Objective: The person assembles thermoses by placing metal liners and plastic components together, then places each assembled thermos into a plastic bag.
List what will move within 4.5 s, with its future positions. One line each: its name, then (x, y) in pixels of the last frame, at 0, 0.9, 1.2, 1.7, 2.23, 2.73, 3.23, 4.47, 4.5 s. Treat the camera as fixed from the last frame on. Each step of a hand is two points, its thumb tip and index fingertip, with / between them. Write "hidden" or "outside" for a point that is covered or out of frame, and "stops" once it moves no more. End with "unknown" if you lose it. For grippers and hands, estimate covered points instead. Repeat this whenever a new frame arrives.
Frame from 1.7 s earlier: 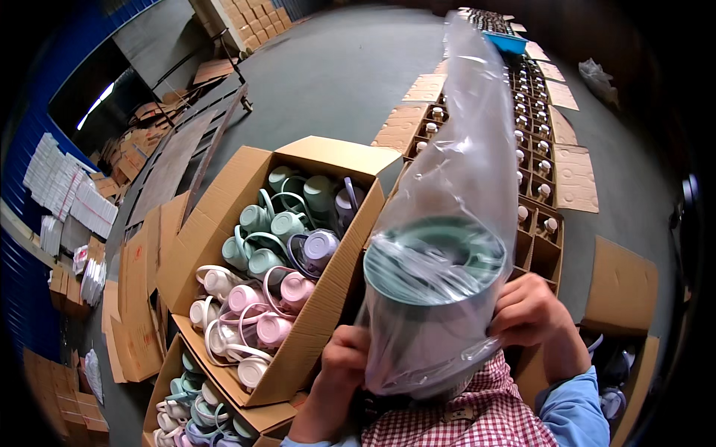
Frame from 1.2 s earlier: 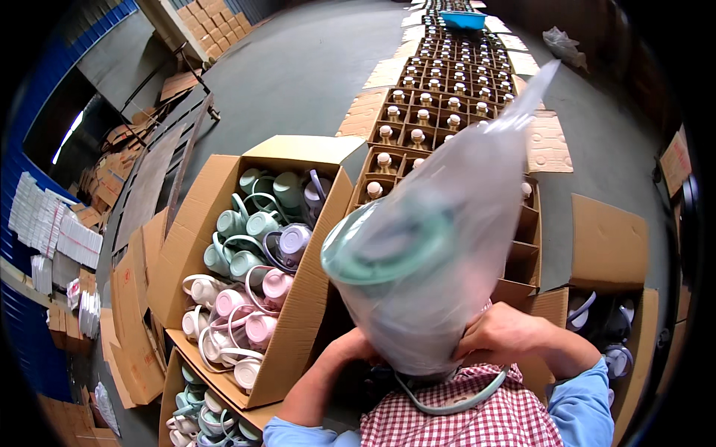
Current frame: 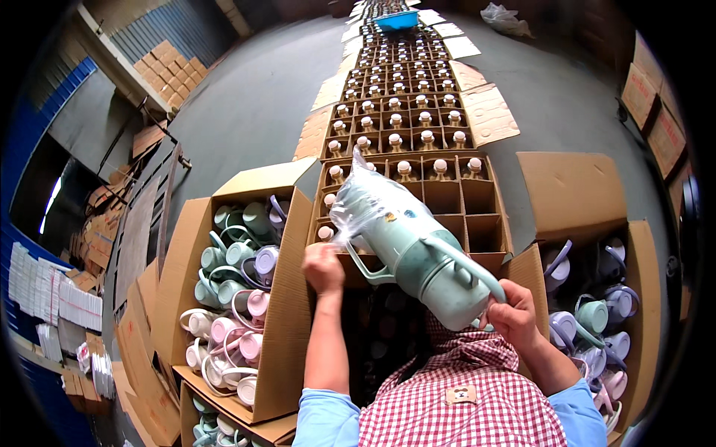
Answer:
mint green thermos: (414, 251) (511, 249) (606, 280) (610, 300) (586, 257) stops
clear plastic bag: (367, 207) (505, 202) (607, 242) (591, 295) (571, 269) hidden hidden hidden hidden
purple thermos shell: (556, 269) (556, 269) (556, 269) (556, 269) (556, 269) (631, 220) (391, 228) (324, 270) (324, 271)
purple base cap: hidden hidden hidden hidden hidden (591, 254) (351, 124) (297, 215) (296, 214)
left hand: (325, 249)/(328, 249) (517, 265)/(518, 263) (619, 328)/(633, 315) (561, 273)/(571, 262) (486, 254)/(491, 247) (501, 313)/(509, 307) (353, 208)/(376, 204) (213, 273)/(240, 197) (206, 281)/(228, 204)
right hand: (490, 307)/(487, 304) (527, 330)/(530, 324) (625, 378)/(626, 369) (632, 286)/(637, 288) (567, 318)/(563, 313) (668, 178)/(672, 171) (447, 367)/(464, 352) (342, 195)/(306, 170) (341, 186)/(312, 164)

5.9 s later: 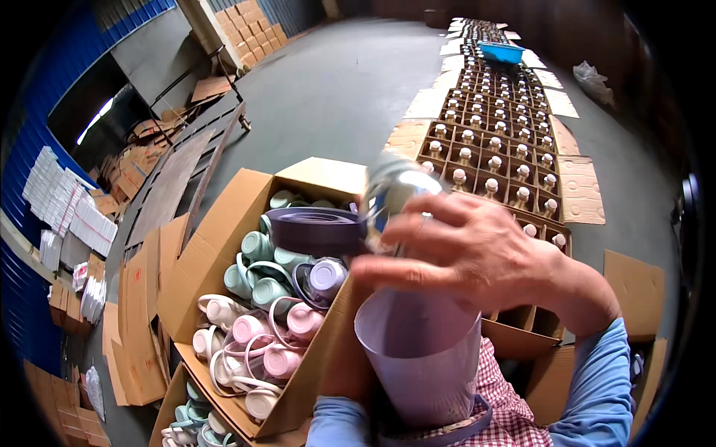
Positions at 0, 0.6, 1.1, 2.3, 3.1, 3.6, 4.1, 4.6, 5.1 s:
purple thermos shell: (423, 363) (423, 363) (423, 363) (444, 362) (439, 359) (439, 354) (452, 354) (450, 352) (441, 347)
purple base cap: (317, 230) (291, 298) (291, 269) (422, 283) (429, 284) (433, 281) (447, 278) (444, 281) (443, 290)
shiny thermos liner: (401, 201) (432, 313) (435, 323) hidden hidden hidden hidden hidden hidden
left hand: (371, 220)/(396, 213) (342, 268)/(359, 277) (363, 269)/(371, 290) (424, 338)/(410, 287) (363, 311)/(405, 271) (400, 321)/(415, 277) (420, 329)/(423, 279) (366, 250)/(422, 256) (404, 246)/(442, 276)
right hand: (427, 275)/(376, 242) (469, 312)/(408, 264) (410, 312)/(441, 281) (439, 229)/(436, 254) (447, 249)/(436, 260) (459, 217)/(451, 249) (495, 117)/(482, 150) (500, 196)/(444, 232) (490, 306)/(464, 284)

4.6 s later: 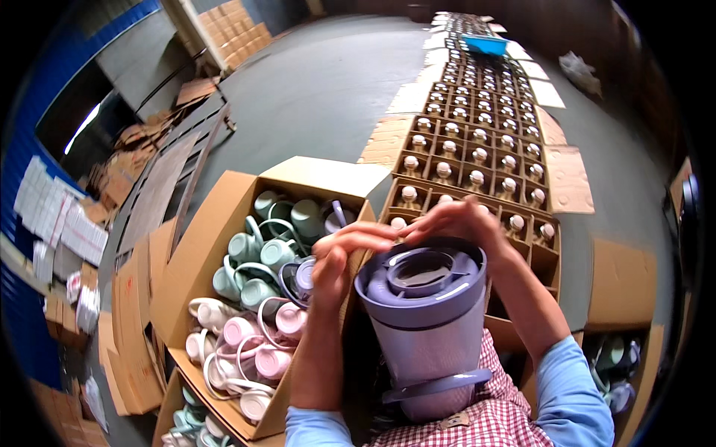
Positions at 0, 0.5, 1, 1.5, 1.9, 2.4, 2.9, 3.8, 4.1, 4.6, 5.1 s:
purple thermos shell: (430, 352) (414, 347) (422, 354) (436, 353) (449, 346) (448, 345) (460, 345) (463, 344) (443, 359) (453, 414) (485, 392)
purple base cap: (421, 279) (401, 293) (403, 288) (424, 287) (438, 274) (442, 279) (450, 272) (443, 266) (433, 292) (474, 375) (542, 333)
left hand: (337, 252)/(396, 255) (379, 246)/(420, 274) (424, 322)/(419, 297) (379, 338)/(395, 300) (434, 329)/(418, 291) (403, 326)/(408, 298) (447, 313)/(440, 284) (463, 317)/(446, 290) (363, 292)/(377, 269) (440, 297)/(453, 308) (453, 296)/(470, 310)
right hand: (476, 190)/(420, 229) (466, 306)/(442, 282) (472, 226)/(409, 258) (467, 233)/(418, 279) (479, 223)/(414, 275) (493, 228)/(423, 278) (486, 211)/(415, 256) (489, 206)/(407, 243) (475, 263)/(427, 287) (464, 355)/(480, 330) (537, 333)/(526, 325)

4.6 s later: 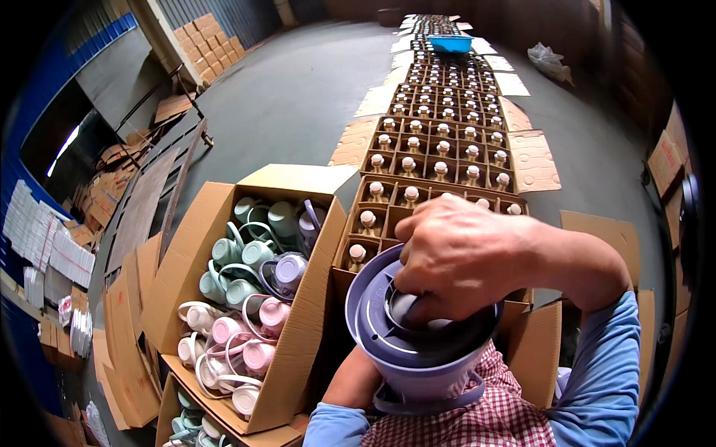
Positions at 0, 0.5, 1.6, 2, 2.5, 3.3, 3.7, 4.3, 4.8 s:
purple thermos shell: (427, 378) (464, 356) (499, 379) (469, 321) (450, 321) (436, 325) stops
purple base cap: (420, 313) (504, 283) (573, 335) (441, 251) (414, 266) (437, 252) stops
clear plastic bag: hidden hidden hidden (573, 331) (562, 330) (414, 223) (445, 241) (423, 220) (435, 232)
left hand: (404, 269)/(420, 281) (417, 268)/(436, 281) (404, 273)/(403, 278) (409, 266)/(405, 261) (404, 264)/(397, 246) (358, 231)/(360, 225) (381, 278)/(381, 276) (378, 286)/(385, 280) (371, 288)/(383, 283)
right hand: (420, 308)/(433, 284) (494, 287)/(482, 280) (523, 332)/(514, 323) (574, 294)/(574, 300) (566, 301)/(564, 304) (495, 221)/(493, 222) (530, 303)/(533, 299) (522, 259)/(521, 208) (493, 239)/(492, 241)

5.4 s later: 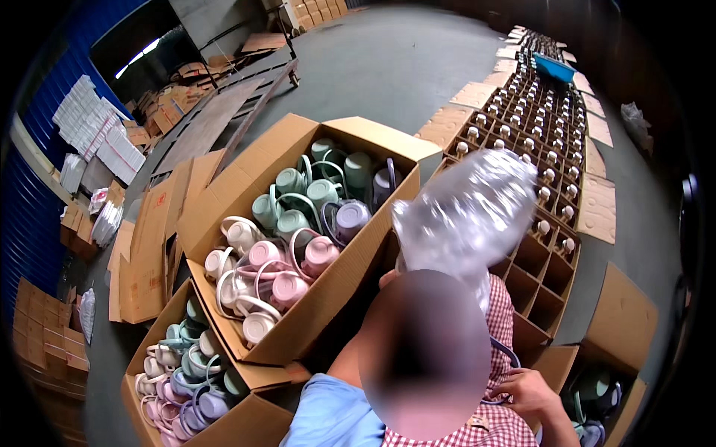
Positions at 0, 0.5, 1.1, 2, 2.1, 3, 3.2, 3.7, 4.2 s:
purple thermos shell: (442, 307) (420, 286) (411, 193) (265, 165) (254, 162) (265, 176) (258, 195) (254, 229) (245, 249)
purple base cap: (442, 235) (378, 227) (346, 134) (178, 155) (166, 157) (201, 167) (194, 190) hidden hidden
clear plastic bag: (464, 218) (402, 261) (403, 181) (239, 166) (226, 165) (252, 176) (239, 194) (236, 243) (234, 256)
mint green thermos shell: (291, 225) (291, 225) (252, 251) (229, 282) (310, 294) (300, 270) (300, 270) (300, 270) (394, 273)
clear plastic bag: hidden hidden hidden hidden (233, 264) (267, 251) (216, 251) (185, 299) (198, 297)
green base cap: hidden hidden hidden (284, 228) (408, 244) hidden hidden (373, 191) (390, 192)
left hand: (363, 278)/(376, 269) (435, 316)/(432, 314) (246, 241)/(244, 232) (175, 355)/(176, 351) (257, 366)/(255, 363) (264, 267)/(263, 268) (174, 254)/(177, 255) (124, 351)/(113, 349) (340, 371)/(326, 324)
right hand: (479, 402)/(472, 391) (474, 372)/(484, 365) (492, 291)/(512, 283) (378, 217)/(394, 192) (371, 209)/(391, 185) (342, 213)/(356, 197) (329, 220)/(332, 204) (240, 238)/(239, 234) (406, 182)/(413, 189)

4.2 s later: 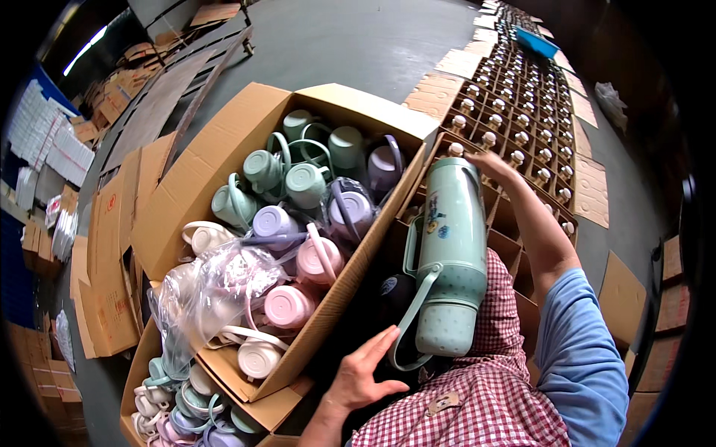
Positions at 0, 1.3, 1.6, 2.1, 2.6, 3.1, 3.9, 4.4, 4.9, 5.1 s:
mint green thermos shell: (451, 257) (543, 291) (542, 284) (509, 289) stops
green base cap: (453, 165) (569, 212) (569, 203) (506, 178) (368, 186) (505, 125) (469, 135) (531, 128) (539, 130) (564, 135)
shiny thermos liner: hidden hidden hidden hidden (443, 200) (526, 138) (556, 253) stops
left hand: (409, 381)/(395, 329) (381, 177)/(417, 126) (365, 221)/(378, 124) (455, 251)/(380, 141) (343, 205)/(363, 199) (443, 164)/(474, 171) (338, 142)/(354, 125) (425, 127)/(422, 129) (422, 125)/(419, 127) (453, 178)/(420, 132)
right hand: (466, 155)/(469, 162) (580, 254)/(506, 160) (573, 241)/(496, 143) (440, 150)/(421, 149) (441, 197)/(431, 176) (570, 126)/(540, 74) (511, 278)/(490, 254) (455, 170)/(461, 124) (473, 179)/(464, 117) (534, 154)/(515, 117)

